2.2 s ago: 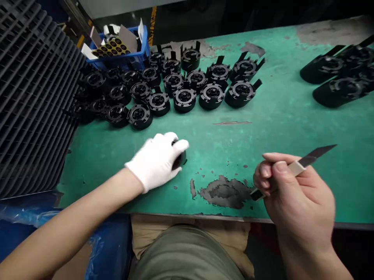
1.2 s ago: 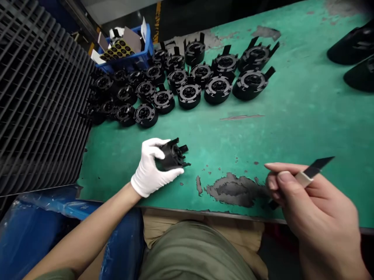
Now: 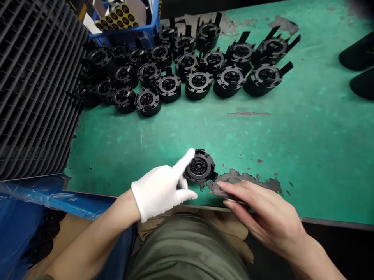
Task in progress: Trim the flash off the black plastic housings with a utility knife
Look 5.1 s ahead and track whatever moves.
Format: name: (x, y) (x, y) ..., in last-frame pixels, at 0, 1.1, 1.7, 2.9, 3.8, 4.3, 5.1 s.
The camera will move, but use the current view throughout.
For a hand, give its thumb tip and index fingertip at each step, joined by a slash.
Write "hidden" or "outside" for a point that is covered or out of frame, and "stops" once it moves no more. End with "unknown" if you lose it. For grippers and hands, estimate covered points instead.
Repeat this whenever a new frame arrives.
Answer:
black plastic housing: (199, 166) (200, 169) (203, 154) (203, 156) stops
utility knife: (233, 198) (223, 174) (244, 162) (225, 155) (226, 156) (224, 159) (227, 170)
left hand: (189, 193)/(191, 147) (205, 194)/(212, 152) (213, 183)/(196, 142) (213, 178)/(202, 141) (214, 177)/(202, 142) (216, 178)/(202, 142) (215, 182)/(199, 149)
right hand: (232, 199)/(221, 185) (257, 192)/(225, 168) (248, 174)/(239, 157) (250, 162)/(230, 150) (259, 165)/(232, 152) (259, 168)/(228, 156) (235, 176)/(228, 162)

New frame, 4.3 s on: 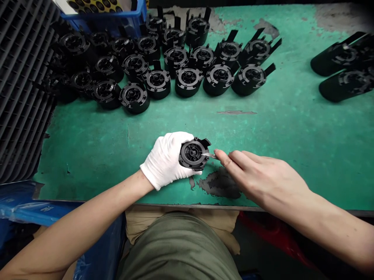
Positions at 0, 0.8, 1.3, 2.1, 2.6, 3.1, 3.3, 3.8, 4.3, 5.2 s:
utility knife: (213, 156) (216, 167) (213, 166) (212, 165) (212, 161) (230, 156) (223, 159) (217, 158) (220, 153) (216, 157)
left hand: (205, 176)/(191, 140) (204, 180)/(189, 147) (204, 179)/(190, 150) (201, 175)/(188, 153) (202, 174)/(189, 152) (200, 175)/(198, 138) (204, 181)/(199, 136) (210, 177)/(199, 146) stops
right hand: (246, 164)/(217, 153) (223, 173)/(217, 160) (222, 173)/(216, 160) (231, 171)/(218, 164) (230, 168)/(217, 159) (236, 165)/(226, 152) (230, 166)/(222, 156) (232, 162)/(223, 158) (230, 157)/(221, 150) (241, 159)/(224, 154)

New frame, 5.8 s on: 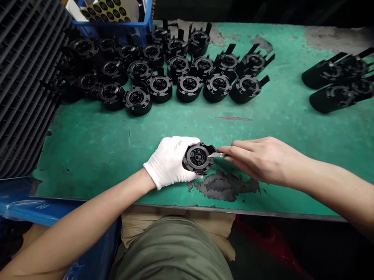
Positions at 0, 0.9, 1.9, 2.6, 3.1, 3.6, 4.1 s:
utility knife: (219, 155) (217, 160) (215, 174) (214, 173) (213, 172) (216, 175) (229, 178)
left hand: (204, 176)/(198, 142) (206, 177)/(198, 142) (206, 177)/(201, 150) (205, 174)/(200, 153) (205, 175)/(200, 152) (203, 174)/(200, 148) (213, 187)/(200, 141)
right hand: (228, 159)/(221, 152) (228, 162)/(222, 158) (220, 185)/(216, 168) (226, 189)/(217, 168) (239, 194)/(218, 169) (226, 185)/(217, 170) (233, 185)/(223, 168)

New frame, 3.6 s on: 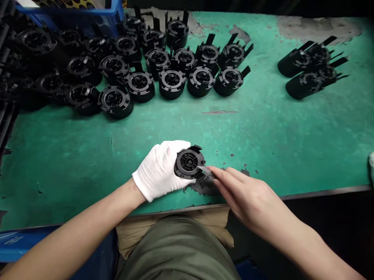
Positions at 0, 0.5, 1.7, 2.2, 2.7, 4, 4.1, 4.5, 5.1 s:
utility knife: (209, 173) (222, 174) (212, 170) (213, 168) (213, 168) (215, 162) (214, 161) (213, 162) (211, 161)
left hand: (196, 173)/(191, 147) (208, 185)/(189, 140) (207, 182)/(195, 144) (209, 182)/(195, 146) (210, 182)/(196, 149) (194, 178)/(205, 136) stops
right hand: (220, 182)/(209, 168) (226, 180)/(215, 165) (224, 177)/(214, 160) (230, 178)/(216, 163) (233, 177)/(216, 164) (221, 169)/(215, 156) (220, 168)/(215, 155) (237, 173)/(218, 159) (243, 168)/(216, 156)

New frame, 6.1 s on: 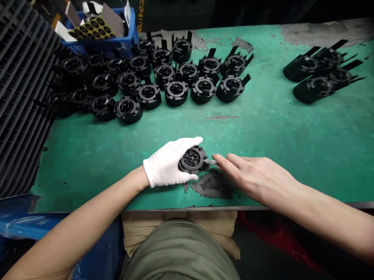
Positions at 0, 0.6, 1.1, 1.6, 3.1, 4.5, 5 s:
utility knife: (213, 162) (210, 162) (211, 163) (210, 162) (209, 162) (209, 163) (225, 162)
right hand: (236, 166)/(217, 158) (235, 162)/(215, 156) (239, 170)/(217, 160) (235, 160)/(215, 155) (229, 160)/(215, 159) (228, 161)/(218, 162) (219, 168)/(208, 163)

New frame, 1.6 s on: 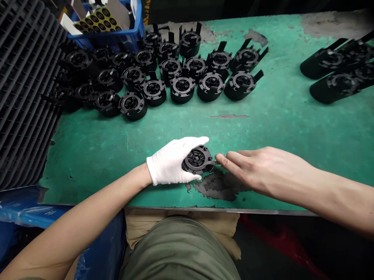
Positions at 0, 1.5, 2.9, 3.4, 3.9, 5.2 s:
black plastic housing: (198, 159) (197, 160) (197, 160) (198, 161) (142, 106) (160, 158)
utility knife: (214, 163) (213, 163) (213, 164) (231, 165) (275, 164) (220, 163)
left hand: (202, 179)/(211, 140) (202, 178)/(211, 140) (200, 178)/(212, 140) (198, 176)/(210, 142) (179, 165)/(157, 74) (171, 177)/(153, 146)
right hand: (242, 162)/(221, 156) (235, 162)/(220, 160) (234, 163)/(223, 163) (225, 170)/(213, 165) (279, 151)/(268, 140) (215, 168)/(210, 154)

